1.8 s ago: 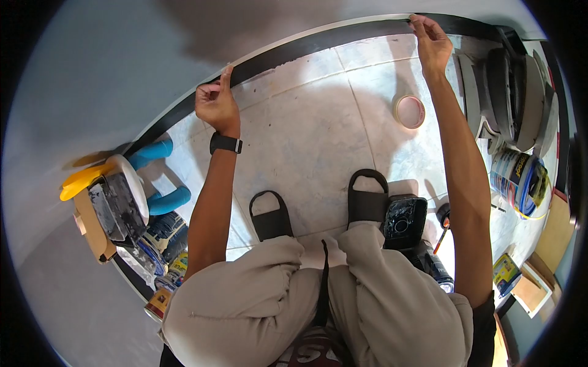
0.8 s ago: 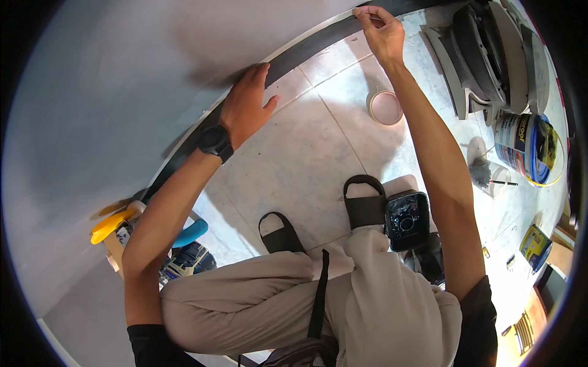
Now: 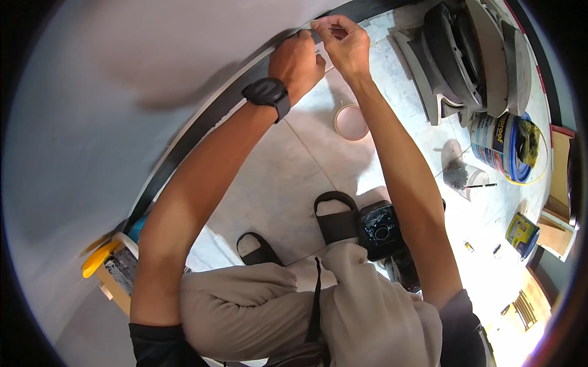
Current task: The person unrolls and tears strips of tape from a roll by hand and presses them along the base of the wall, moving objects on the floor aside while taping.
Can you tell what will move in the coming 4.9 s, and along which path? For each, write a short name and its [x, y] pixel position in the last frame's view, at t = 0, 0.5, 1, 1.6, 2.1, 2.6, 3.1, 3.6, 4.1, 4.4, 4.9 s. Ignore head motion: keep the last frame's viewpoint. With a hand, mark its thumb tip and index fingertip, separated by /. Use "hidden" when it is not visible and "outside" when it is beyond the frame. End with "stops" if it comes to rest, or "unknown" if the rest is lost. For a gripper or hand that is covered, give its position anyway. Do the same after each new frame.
masking tape roll: [351, 122] [351, 122] [351, 122] [343, 120] [238, 206] [237, 217] [304, 182] [332, 257] [297, 360] [298, 311] [237, 279]
masking tape strip: hidden hidden hidden hidden hidden [194, 214] [167, 218] [235, 240] [224, 334] [205, 314] [162, 289]
left hand: [319, 56]/[307, 38] [254, 96]/[255, 72] [165, 165]/[165, 154] [176, 169]/[169, 150] [210, 220]/[208, 188] [183, 208]/[184, 201] [104, 226]/[106, 217] [186, 225]/[184, 213] [273, 348]/[277, 317] [224, 320]/[217, 310] [171, 296]/[162, 290]
right hand: [316, 25]/[319, 25] [320, 33]/[308, 31] [344, 39]/[342, 31] [340, 143]/[342, 135] [254, 231]/[243, 224] [253, 248]/[248, 241] [309, 204]/[318, 204] [309, 330]/[281, 328] outside [241, 360]/[227, 353] [177, 318]/[178, 307]

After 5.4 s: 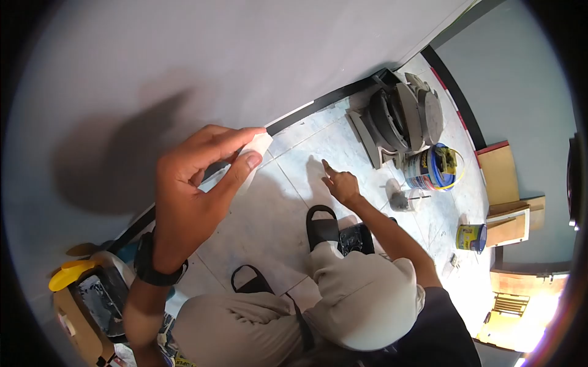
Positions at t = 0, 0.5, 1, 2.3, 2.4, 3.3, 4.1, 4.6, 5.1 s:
masking tape strip: [252, 163] [348, 107] [377, 93] [351, 114] [349, 112] [338, 96] [343, 93] [339, 95] [338, 92]
left hand: [254, 157]/[261, 134] [342, 110]/[354, 76] [336, 123]/[332, 125] [331, 141]/[326, 139] [320, 145]/[314, 142] [318, 109]/[314, 109] [323, 108]/[321, 109] [319, 107]/[314, 108] [318, 103]/[309, 106]
right hand: [323, 183]/[322, 161] [348, 108]/[343, 97] [408, 87]/[409, 76] [369, 100]/[365, 99] [373, 95]/[368, 94] [371, 78]/[367, 72] [371, 81]/[368, 81] stops

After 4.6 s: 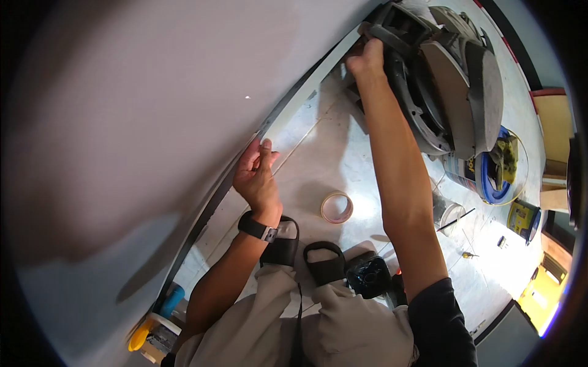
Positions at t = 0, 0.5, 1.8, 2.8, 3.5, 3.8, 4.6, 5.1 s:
masking tape strip: [306, 87] [303, 81] stops
left hand: [267, 143]/[263, 140] [262, 138]/[256, 137] [260, 140]/[255, 139] [261, 140]/[253, 138] [261, 140]/[253, 137] [262, 140]/[254, 137] [258, 142]/[252, 142] [251, 166]/[245, 164]
right hand: [365, 25]/[357, 24] [364, 28]/[360, 27] [358, 26]/[358, 28] [360, 28]/[359, 29] [353, 31]/[350, 54] [322, 56]/[328, 74] [262, 122]/[270, 148] [257, 138]/[267, 143]

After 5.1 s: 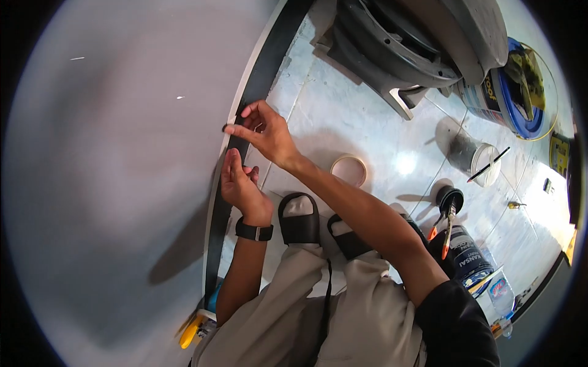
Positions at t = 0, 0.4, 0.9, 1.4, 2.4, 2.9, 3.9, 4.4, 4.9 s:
left hand: [236, 152]/[233, 152] [231, 154]/[229, 152] [240, 131]/[237, 126] [245, 121]/[245, 122] [237, 122]/[241, 125] [236, 120]/[240, 124] [235, 126]/[238, 123] [253, 161]/[248, 155] [275, 182]/[268, 173]
right hand: [231, 124]/[247, 126] [234, 129]/[238, 119] [253, 126]/[257, 116] [266, 90]/[261, 86] [253, 67]/[253, 68] [249, 71]/[250, 69] [245, 133]/[245, 85] [235, 168]/[233, 128] [233, 185]/[225, 144]

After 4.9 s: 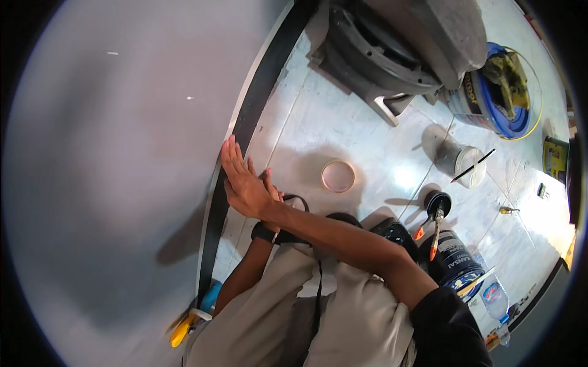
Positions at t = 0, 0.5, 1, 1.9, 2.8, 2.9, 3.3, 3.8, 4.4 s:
masking tape roll: [338, 176] [338, 176] [337, 178] [378, 174] [381, 244] [409, 255] outside hidden hidden
left hand: [270, 184]/[264, 176] [285, 160]/[277, 148] [317, 46]/[308, 48] [307, 71]/[310, 67] [261, 169]/[262, 156] [248, 199]/[253, 194] [210, 338]/[215, 320] unknown
right hand: [231, 182]/[226, 144] [266, 175]/[254, 161] [332, 199]/[337, 161] [363, 189]/[378, 159] [372, 261]/[380, 235] [398, 275]/[408, 241] outside unknown

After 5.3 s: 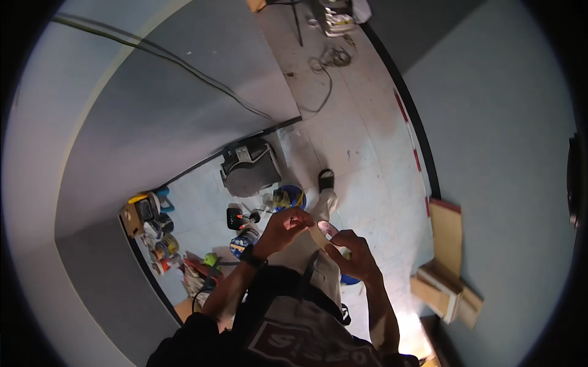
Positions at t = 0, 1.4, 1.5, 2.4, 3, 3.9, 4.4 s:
masking tape roll: [329, 238] [291, 160] [296, 154] [285, 155] [290, 167] [283, 171] [303, 174]
masking tape strip: hidden [281, 189] [286, 188] [285, 185] [292, 178] [283, 196] [289, 196]
left hand: [308, 224]/[310, 221] [275, 210]/[274, 209] [280, 211]/[279, 211] [283, 215]/[283, 215] [294, 178]/[284, 177] [287, 204]/[284, 203] [285, 201]/[277, 202]
right hand: [328, 248]/[330, 240] [288, 165]/[285, 162] [297, 162]/[291, 157] [286, 159]/[281, 158] [290, 171]/[289, 172] [285, 171]/[281, 172] [298, 177]/[286, 172]

